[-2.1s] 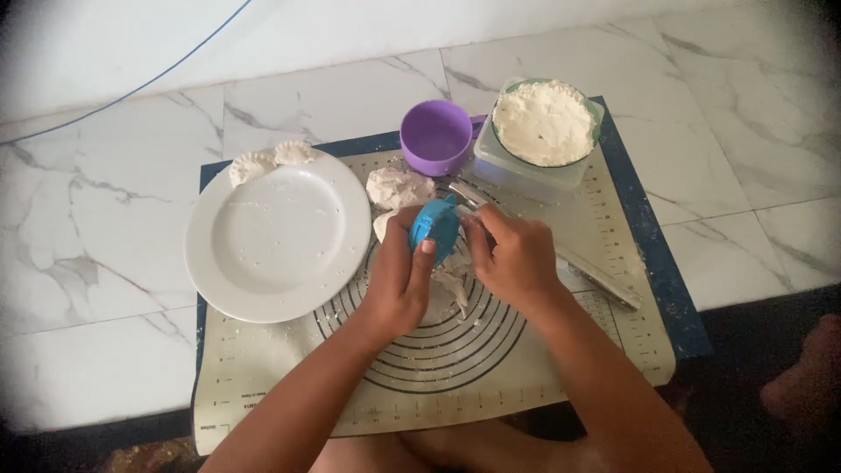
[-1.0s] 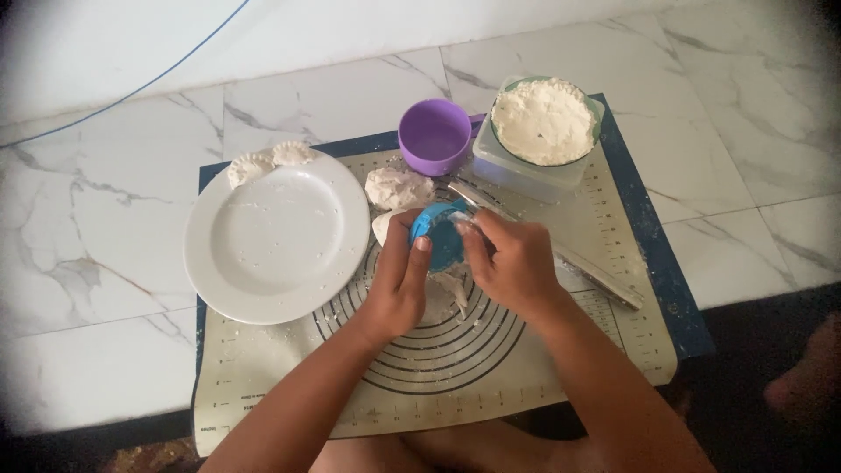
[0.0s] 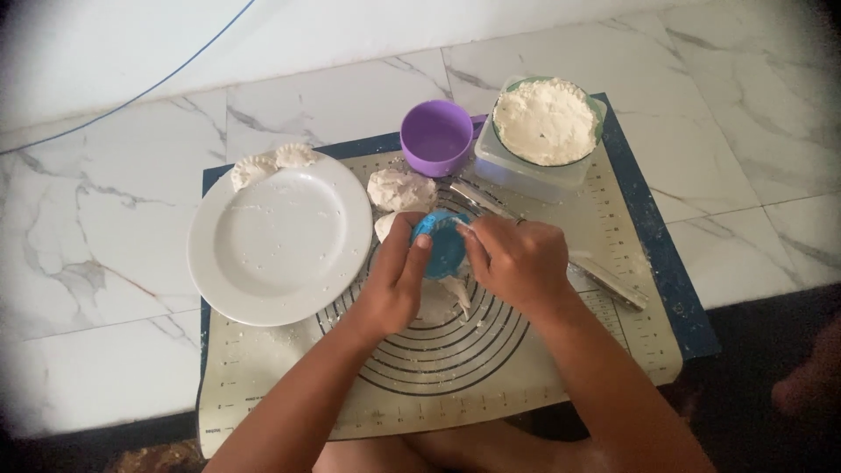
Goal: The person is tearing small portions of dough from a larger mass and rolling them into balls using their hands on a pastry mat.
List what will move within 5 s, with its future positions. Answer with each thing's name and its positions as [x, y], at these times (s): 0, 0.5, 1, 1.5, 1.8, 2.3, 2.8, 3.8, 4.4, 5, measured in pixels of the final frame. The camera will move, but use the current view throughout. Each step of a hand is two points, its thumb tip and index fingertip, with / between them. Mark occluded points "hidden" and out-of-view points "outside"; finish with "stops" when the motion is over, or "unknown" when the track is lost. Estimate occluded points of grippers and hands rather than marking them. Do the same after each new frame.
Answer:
blue dumpling mold: [442, 242] [438, 240] [440, 239] [437, 238] [441, 240] [439, 245] [439, 243] [378, 228] [323, 375] [302, 368]
clear plastic knife: [515, 239] [516, 238] [511, 237] [510, 240] [512, 239] [507, 242] [507, 241] [539, 264] [567, 293] [590, 313]
left hand: [418, 235]/[440, 221] [414, 231]/[436, 218] [419, 235]/[440, 218] [419, 232]/[440, 216] [423, 235]/[444, 217] [411, 233]/[438, 223] [413, 231]/[439, 223] [344, 214]/[374, 201] [301, 342]/[319, 343] [304, 268]/[310, 259]
right hand: [468, 224]/[480, 230] [464, 228]/[476, 234] [465, 224]/[475, 232] [457, 232]/[473, 247] [461, 226]/[473, 235] [455, 231]/[467, 240] [459, 233]/[469, 241] [493, 268]/[484, 263] [546, 307]/[554, 272] [429, 268]/[426, 220]

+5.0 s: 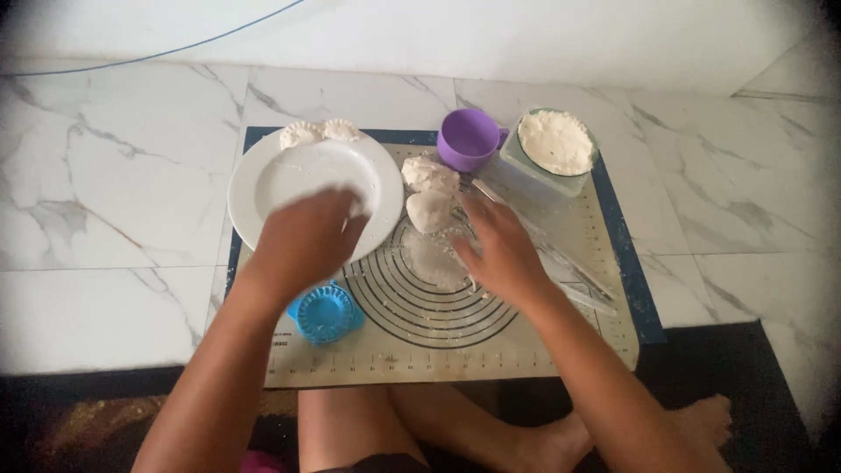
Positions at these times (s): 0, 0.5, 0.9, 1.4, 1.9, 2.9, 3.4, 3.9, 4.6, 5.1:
small dough piece: [462, 268] [462, 268] [449, 260] [445, 266] [454, 267] [441, 265] [445, 261] [454, 245] [458, 267] [440, 259]
crescent dough scrap: [490, 259] [490, 259] [463, 259] [452, 268] [462, 260] hidden hidden hidden hidden hidden
left hand: [358, 214]/[356, 211] [338, 129]/[344, 123] [351, 130]/[354, 127] [351, 133]/[353, 130] [348, 132]/[350, 128] [355, 139]/[356, 138] [356, 141]/[358, 138] [353, 141]/[354, 137] stops
right hand: [456, 236]/[460, 197] [466, 197]/[467, 185] [452, 252]/[452, 240] [430, 269]/[433, 242] [454, 288]/[478, 239] [419, 270]/[433, 239] [425, 249]/[439, 254] [435, 241]/[440, 241] [437, 285]/[470, 244] [429, 259]/[450, 252]

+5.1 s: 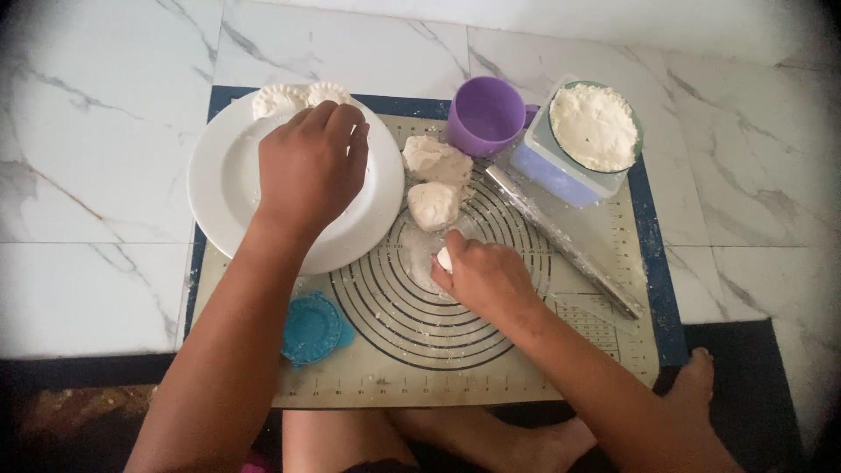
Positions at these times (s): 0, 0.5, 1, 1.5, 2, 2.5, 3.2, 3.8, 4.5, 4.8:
small dough piece: [448, 259] [461, 232] [476, 283] [472, 292] [463, 302] [390, 321] [529, 210] [442, 281] [400, 314] [391, 314]
right hand: [437, 260]/[460, 252] [451, 236]/[460, 241] [477, 299]/[480, 257] [454, 289]/[483, 276] [453, 297]/[464, 291] [381, 318]/[388, 303] [538, 180]/[507, 184] [417, 271]/[440, 308] [405, 324]/[390, 306] [395, 322]/[380, 306]

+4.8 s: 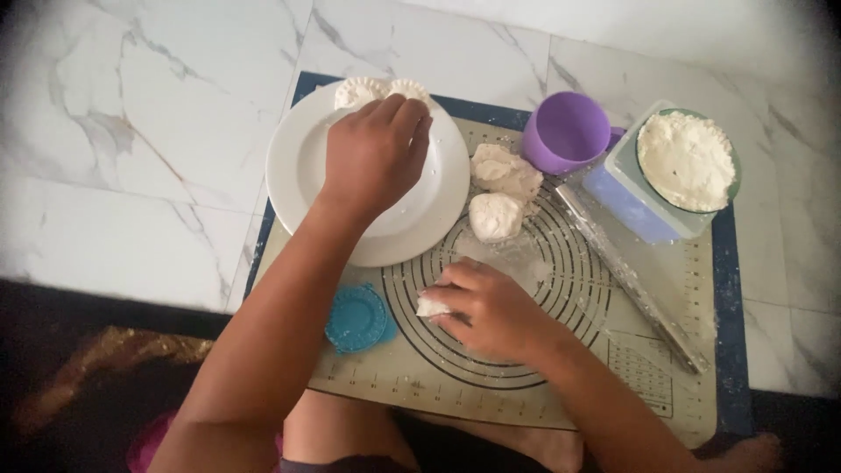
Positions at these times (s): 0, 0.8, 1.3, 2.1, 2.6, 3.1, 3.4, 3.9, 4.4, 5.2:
small dough piece: [434, 306] [582, 244] [565, 229] [566, 224] [577, 251] [567, 230] [600, 254] [584, 275] [563, 294] [567, 283]
left hand: [415, 116]/[418, 114] [411, 114]/[415, 115] [410, 112]/[414, 113] [409, 110]/[411, 111] [391, 115]/[397, 114] [382, 121]/[389, 118] [384, 113]/[393, 113] stops
right hand: [437, 315]/[424, 297] [617, 189]/[584, 238] [570, 196]/[562, 190] [586, 198]/[558, 184] [598, 187]/[589, 243] [587, 203]/[566, 188] [639, 191]/[608, 243] [580, 286]/[571, 261] [560, 302]/[560, 284] [557, 295]/[562, 273]

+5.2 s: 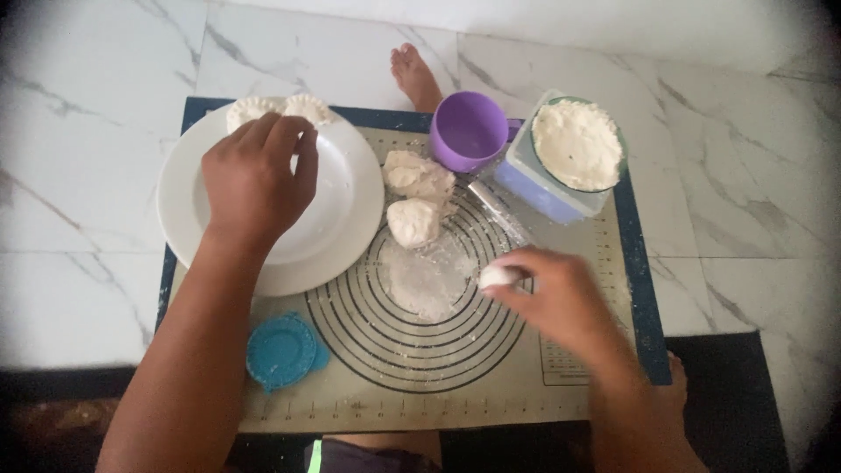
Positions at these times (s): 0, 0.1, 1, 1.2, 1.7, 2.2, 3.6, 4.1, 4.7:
small dough piece: [498, 276] [513, 279] [529, 273] [526, 242] [497, 229] [497, 228] [476, 220] stops
rounded dough lump: [414, 222] [414, 222] [414, 222] [414, 222] [418, 225] [421, 228] [432, 228] [444, 229] [444, 234]
left hand: [296, 128]/[301, 130] [295, 128]/[302, 130] [325, 157]/[330, 151] [385, 216]/[400, 180] [406, 254]/[413, 200] [414, 253]/[417, 205] [427, 259]/[427, 195] [437, 272]/[436, 195] [438, 258]/[433, 205]
right hand: [489, 289]/[492, 268] [509, 292]/[514, 267] [519, 277]/[506, 252] [534, 207]/[514, 213] [491, 198]/[482, 217] [510, 190]/[486, 209] [457, 260]/[456, 207] [443, 259]/[450, 209] [450, 256]/[450, 214]

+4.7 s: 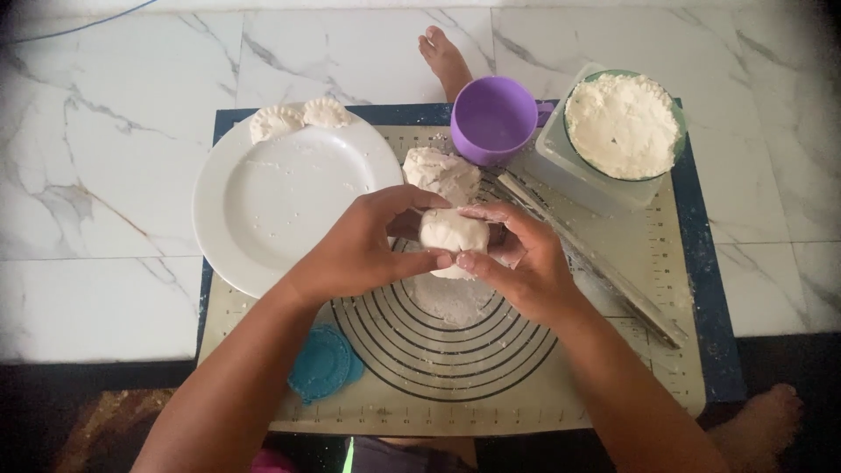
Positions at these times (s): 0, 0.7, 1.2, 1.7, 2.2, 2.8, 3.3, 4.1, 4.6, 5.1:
rounded dough lump: [453, 240] [428, 211] [437, 233] [435, 232] stops
palm-sized dough portion: hidden [526, 206] [533, 212] [538, 242] [542, 250] [508, 207] [519, 236] [521, 225] [476, 289] [469, 268]
left hand: [446, 267]/[442, 209] [432, 244]/[431, 179] [423, 257]/[454, 211] [422, 250]/[454, 214] [425, 245]/[447, 203] [406, 212]/[418, 171] [405, 210]/[418, 176] [402, 205]/[414, 177] [406, 209]/[413, 181] [397, 209]/[408, 185]
right hand: [463, 262]/[464, 216] [563, 190]/[520, 157] [565, 182]/[525, 177] [556, 185]/[528, 219] [549, 187]/[547, 236] [525, 182]/[502, 170] [513, 202]/[501, 198] [534, 188]/[509, 193] [485, 303]/[465, 276] [460, 290]/[467, 231]

